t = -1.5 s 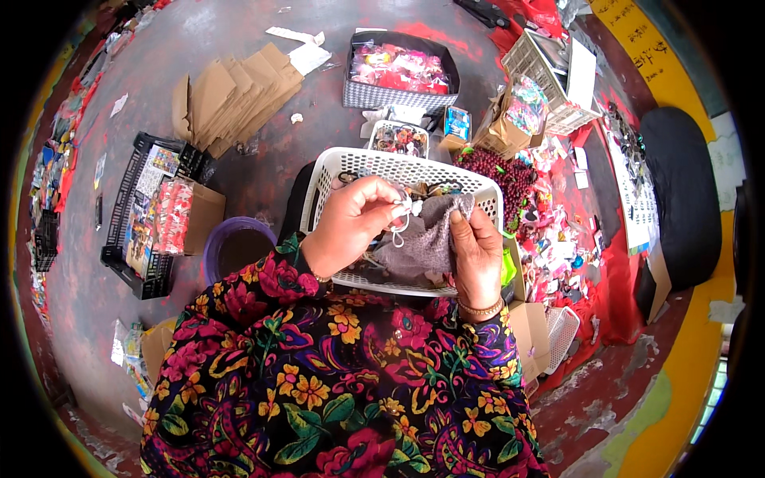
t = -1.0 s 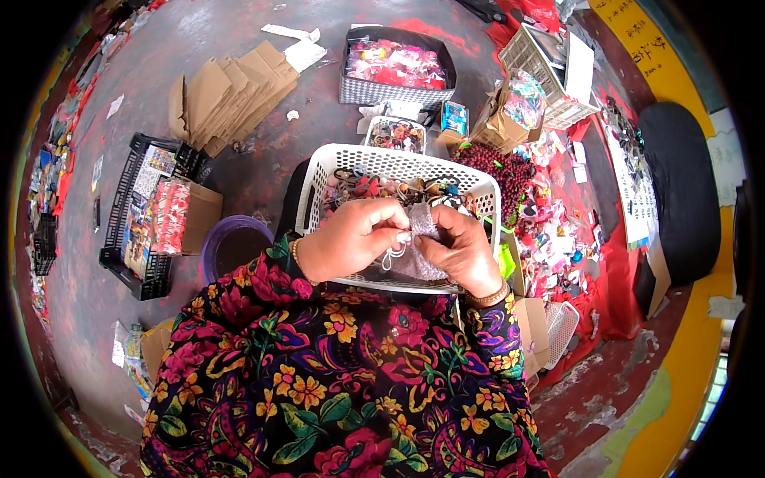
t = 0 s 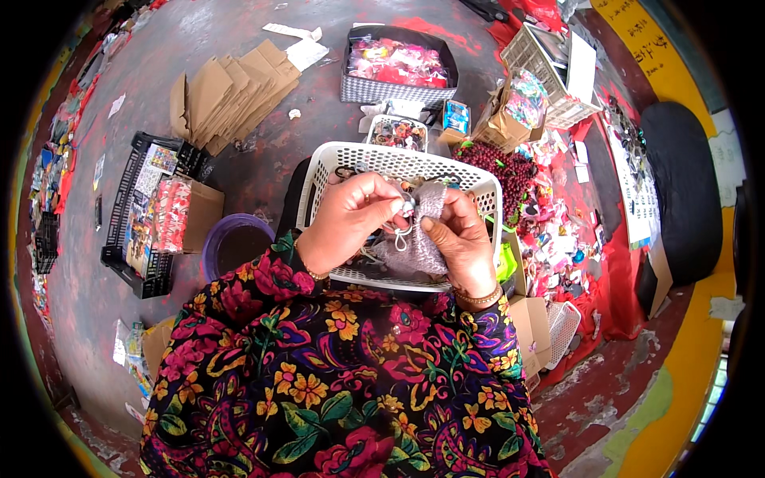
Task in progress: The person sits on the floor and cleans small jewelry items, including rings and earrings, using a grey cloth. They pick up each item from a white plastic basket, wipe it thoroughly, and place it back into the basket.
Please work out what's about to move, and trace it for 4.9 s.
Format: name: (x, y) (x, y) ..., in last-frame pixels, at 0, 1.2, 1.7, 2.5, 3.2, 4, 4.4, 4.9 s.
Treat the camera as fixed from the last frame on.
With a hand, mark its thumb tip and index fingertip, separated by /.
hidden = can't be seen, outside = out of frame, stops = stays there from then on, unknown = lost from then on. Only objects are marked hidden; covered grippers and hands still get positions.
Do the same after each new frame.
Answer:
grey cloth: (418, 239) (424, 229) (412, 243) (426, 234) (412, 253) (424, 238) (417, 244) (415, 254)
white hair tie with flower charms: (403, 219) (404, 204) (411, 220) (405, 209) (415, 232) (404, 202) (407, 194) (415, 214)
left hand: (397, 202)/(399, 204) (391, 198)/(398, 189) (403, 223)/(413, 214) (394, 207)/(401, 198) (406, 227)/(415, 218) (397, 207)/(400, 193) (401, 210)/(403, 197) (408, 231)/(411, 216)
right hand: (426, 220)/(429, 197) (451, 206)/(442, 189) (431, 214)/(428, 211) (446, 213)/(446, 192) (429, 223)/(433, 217) (450, 206)/(442, 200) (437, 213)/(429, 207) (426, 224)/(430, 215)

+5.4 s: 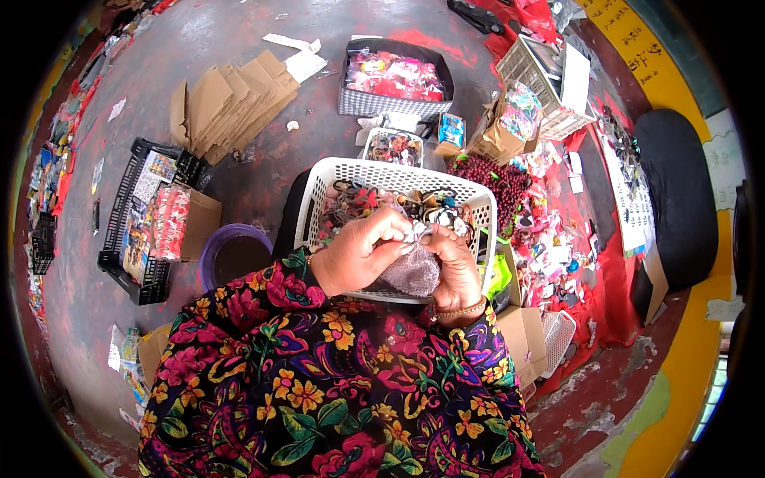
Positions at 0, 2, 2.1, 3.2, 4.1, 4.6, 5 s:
grey cloth: (412, 268) (393, 259) (395, 257) (410, 276) (412, 265) (402, 269) (403, 272)
white hair tie with flower charms: (414, 233) (398, 227) (398, 228) (390, 256) (388, 229) (388, 238) (389, 240)
left hand: (402, 248)/(406, 235) (393, 240)/(396, 230) (394, 244)/(398, 234) (392, 256)/(393, 243) (378, 235)/(377, 225) (386, 243)/(385, 234) (388, 246)/(387, 237)
right hand: (422, 239)/(426, 230) (414, 221)/(416, 221) (417, 221)/(419, 227) (408, 263)/(401, 257) (431, 242)/(424, 238) (414, 245)/(408, 238) (408, 248)/(404, 240)

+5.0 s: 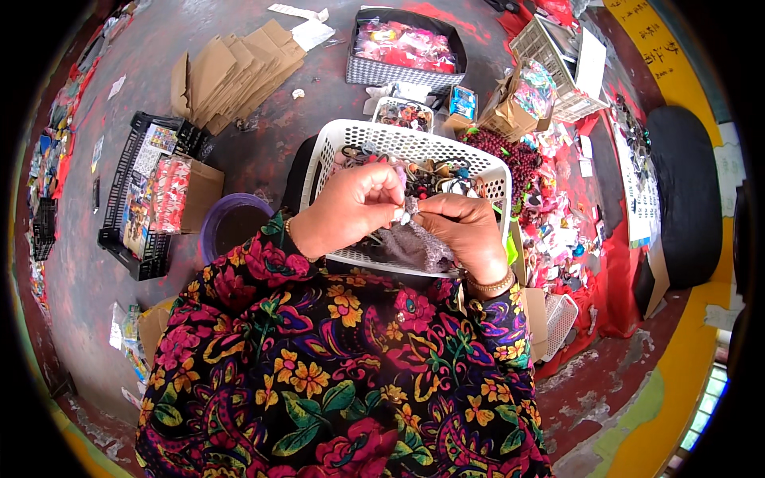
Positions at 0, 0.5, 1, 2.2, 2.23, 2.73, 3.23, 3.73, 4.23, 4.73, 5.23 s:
grey cloth: (415, 243) (414, 245) (417, 232) (419, 240) (422, 236) (417, 233) (416, 239) (421, 230) (419, 235) (416, 248) (427, 233)
white hair tie with flower charms: (402, 208) (406, 210) (402, 188) (412, 195) (411, 192) (411, 185) (414, 194) (399, 193) (402, 194) (406, 204) (396, 193)
left hand: (400, 214)/(399, 205) (400, 210)/(402, 199) (389, 178)/(392, 168) (404, 200)/(404, 191) (401, 196)/(401, 186) (397, 187)/(401, 177) (405, 200)/(406, 190) (393, 196)/(398, 184) (397, 204)/(400, 181) (398, 224)/(409, 191) (390, 199)/(392, 179)
right hand: (421, 218)/(417, 209) (423, 208)/(420, 203) (434, 196)/(427, 185) (442, 199)/(445, 194) (447, 198)/(449, 193) (434, 201)/(437, 192) (427, 202)/(430, 198) (441, 197)/(433, 185) (430, 204)/(423, 192) (423, 228)/(422, 218) (444, 202)/(445, 189)

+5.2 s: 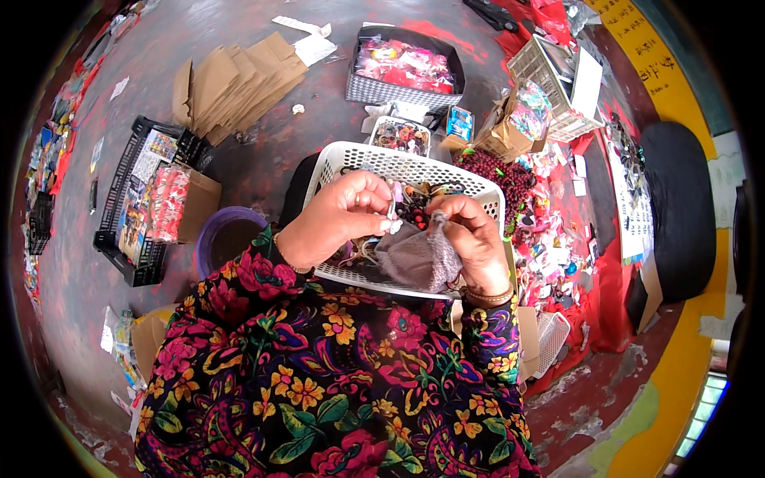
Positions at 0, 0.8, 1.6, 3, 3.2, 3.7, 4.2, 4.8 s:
grey cloth: (422, 256) (411, 264) (406, 257) (423, 258) (416, 257) (416, 269) (415, 273) (400, 268)
white hair tie with flower charms: (393, 216) (402, 221) (405, 200) (410, 209) (408, 207) (412, 232) (409, 245) (405, 235)
left hand: (387, 222)/(390, 203) (395, 235)/(400, 212) (391, 201)/(395, 183) (398, 215)/(400, 194) (402, 220)/(402, 193) (402, 242)/(414, 217) (402, 251)/(413, 233) (399, 246)/(401, 229)
right hand: (440, 225)/(441, 213) (416, 236)/(419, 234) (418, 220)/(422, 218) (446, 218)/(447, 216) (437, 224)/(438, 218) (432, 242)/(432, 237) (429, 251)/(429, 245) (427, 241)/(430, 236)

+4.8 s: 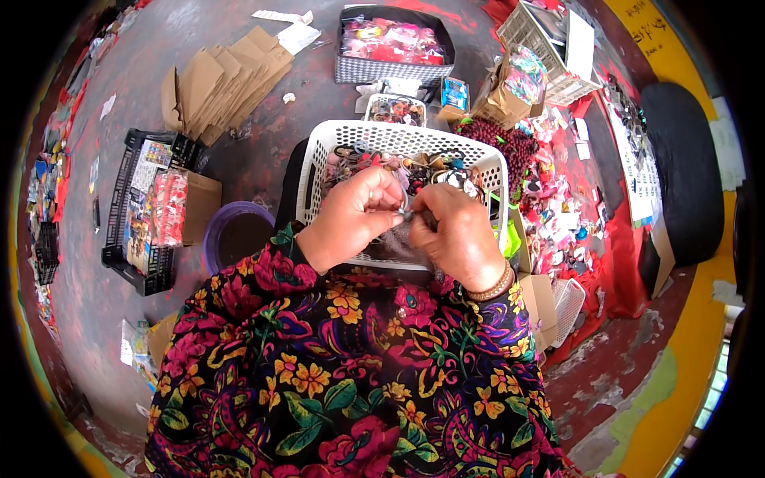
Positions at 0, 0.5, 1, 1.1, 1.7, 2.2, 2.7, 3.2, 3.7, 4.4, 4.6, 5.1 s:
grey cloth: (403, 243) (416, 237) (423, 235) (424, 232) (435, 227) (435, 225) (437, 218) (429, 198) (411, 214) (420, 212) stops
white hair tie with flower charms: (404, 208) (399, 195) (404, 188) (398, 184) (383, 186) (393, 185) (390, 177) (391, 178) (395, 211) (408, 218) (405, 229) (414, 185)
left hand: (399, 220)/(399, 202) (395, 206)/(391, 187) (384, 180)/(399, 162) (373, 169)/(394, 155) (366, 181)/(367, 176) (367, 172)/(393, 159) (384, 191)/(396, 165) (390, 190)/(400, 165) (398, 209)/(401, 193) (401, 208)/(407, 195) (401, 217)/(404, 197) (397, 197)/(400, 181)
right hand: (428, 212)/(430, 206) (434, 208)/(436, 197) (443, 195)/(441, 192) (451, 186)/(448, 182) (471, 182)/(471, 167) (475, 175)/(475, 159) (481, 183)/(485, 170) (469, 172)/(477, 147) (419, 201)/(416, 180) (433, 199)/(427, 173) (423, 222)/(410, 193) (441, 184)/(436, 162)

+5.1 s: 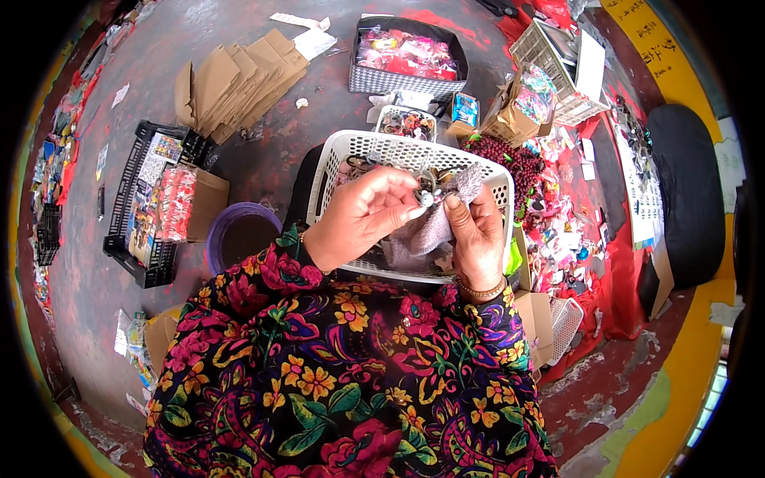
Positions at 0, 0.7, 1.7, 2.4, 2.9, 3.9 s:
white hair tie with flower charms: (424, 198) (425, 209) (421, 209) (421, 198) (406, 200) (412, 192)
left hand: (407, 209)/(411, 194) (414, 221)/(422, 212) (407, 223)/(414, 212) (408, 226)/(421, 215) (401, 209)/(407, 197) (397, 206)/(403, 196)
right hand: (450, 199)/(447, 178) (447, 203)/(437, 191) (438, 215)/(435, 196) (436, 213)/(433, 194) (435, 209)/(434, 189) (454, 208)/(453, 188)

